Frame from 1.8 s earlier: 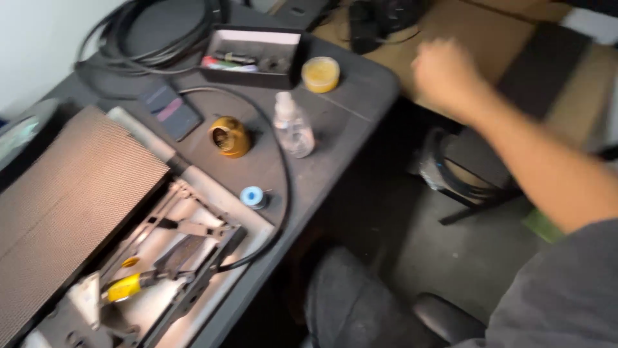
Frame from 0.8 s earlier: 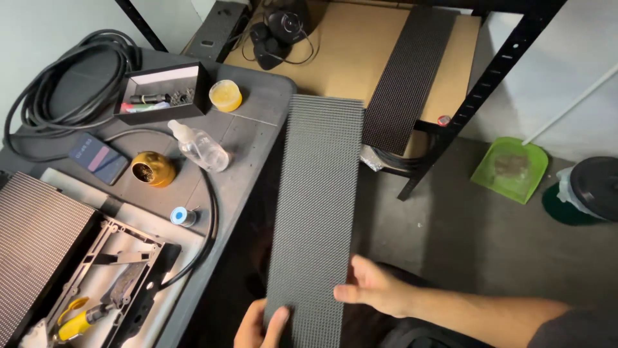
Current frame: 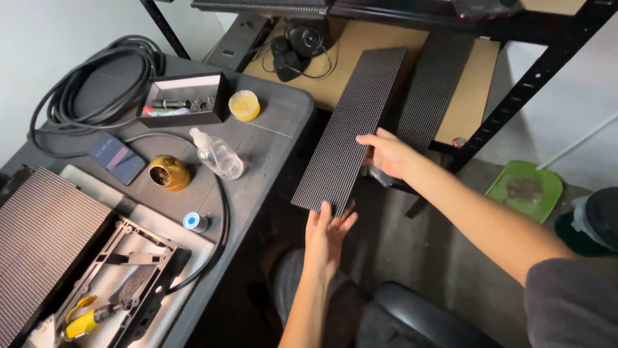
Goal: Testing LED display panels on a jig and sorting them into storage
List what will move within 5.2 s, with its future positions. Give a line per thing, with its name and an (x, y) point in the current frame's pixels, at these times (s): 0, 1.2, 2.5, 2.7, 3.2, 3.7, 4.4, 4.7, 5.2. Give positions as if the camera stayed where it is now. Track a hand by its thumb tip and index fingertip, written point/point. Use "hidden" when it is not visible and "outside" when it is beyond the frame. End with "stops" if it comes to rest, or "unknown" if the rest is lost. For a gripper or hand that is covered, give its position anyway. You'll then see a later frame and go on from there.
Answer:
black LED display panel: (351, 128) (378, 71) (362, 108) stops
black LED display panel: (433, 87) (424, 97) (349, 169) (308, 186) outside outside outside outside outside
left hand: (325, 208)/(329, 208) (348, 134)/(340, 146) outside outside outside outside outside outside outside
right hand: (353, 139)/(359, 135) (415, 143)/(414, 149) (401, 261)/(380, 230) (385, 293)/(363, 265) outside outside outside outside outside

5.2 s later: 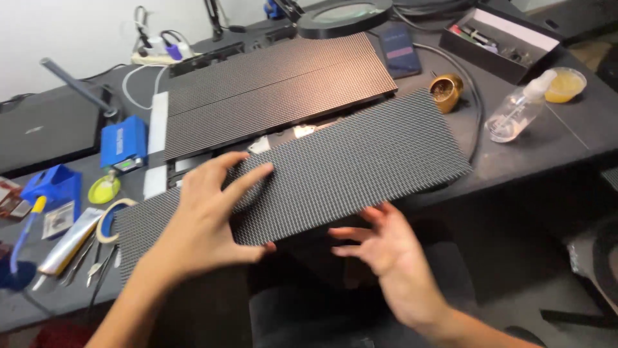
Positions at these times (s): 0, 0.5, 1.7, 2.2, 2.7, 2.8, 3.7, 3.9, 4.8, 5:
black LED display panel: (299, 186) (295, 165) (297, 165) (301, 163) (301, 165) (293, 166) stops
left hand: (270, 251)/(269, 169) (285, 209)/(289, 145) (285, 214)/(289, 153) (294, 207)/(291, 155) (272, 189)/(275, 162) (274, 196)/(272, 169) (227, 224)/(200, 206) (245, 215)/(231, 193) (298, 201)/(301, 182) (299, 203)/(302, 186)
right hand: (371, 245)/(376, 203) (414, 177)/(448, 130) (414, 162)/(424, 137) (412, 163)/(419, 138) (375, 206)/(375, 201) (357, 223)/(351, 205) (363, 183)/(334, 194) (361, 178)/(340, 201) (373, 182)/(353, 207) (373, 183)/(351, 205)

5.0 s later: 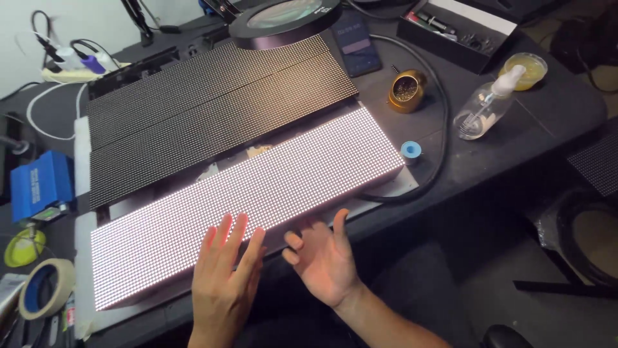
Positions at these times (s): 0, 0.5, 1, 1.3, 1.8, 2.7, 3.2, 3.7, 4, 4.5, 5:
black LED display panel: (253, 200) (256, 208) (255, 224) (278, 260) outside outside outside outside outside outside outside
left hand: (261, 250)/(262, 231) (255, 268)/(228, 194) (250, 279)/(239, 199) (280, 317)/(270, 237) outside/(382, 325) outside/(598, 313) outside outside outside (522, 297)/(518, 289) (432, 304)/(435, 302)
right hand: (345, 211)/(323, 239) (334, 221)/(315, 235) (325, 235)/(307, 230) (343, 312)/(329, 271) outside outside outside outside outside (614, 346)/(611, 334) outside

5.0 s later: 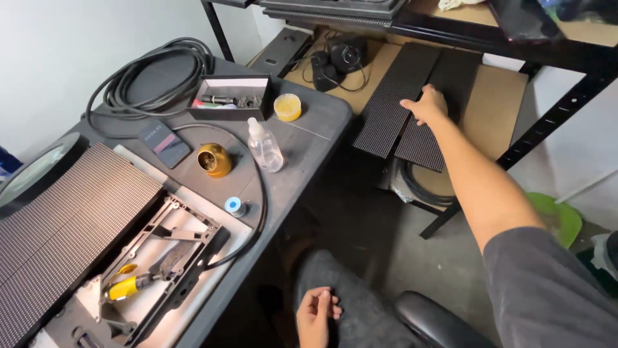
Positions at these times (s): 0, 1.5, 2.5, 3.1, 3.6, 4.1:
black LED display panel: (440, 108) (439, 105) (428, 100) (422, 102) (421, 102) hidden
left hand: (326, 294)/(330, 290) (323, 285)/(328, 283) (325, 287)/(330, 286) (325, 288)/(330, 287) (326, 288)/(331, 287) (300, 316)/(299, 331)
right hand: (402, 102)/(423, 90) (432, 82)/(445, 75) (438, 102)/(447, 94) (433, 104)/(438, 96) (440, 94)/(444, 89) (367, 245)/(359, 246)

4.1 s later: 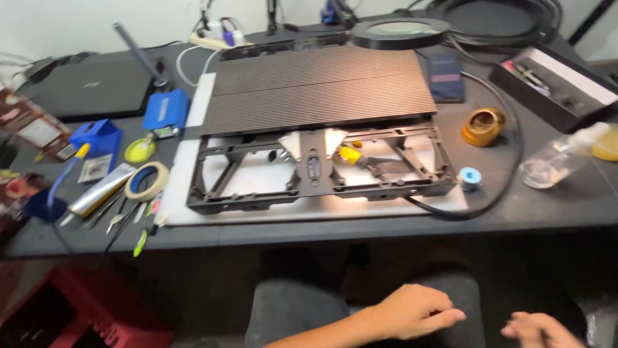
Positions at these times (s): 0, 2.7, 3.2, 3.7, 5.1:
black LED display panel: (319, 106) (304, 313) (282, 301) (328, 180) (322, 168)
left hand: (460, 316)/(438, 321) (96, 316)/(121, 309) (94, 317)/(116, 298) (178, 211)/(151, 183) (216, 209)/(197, 178)

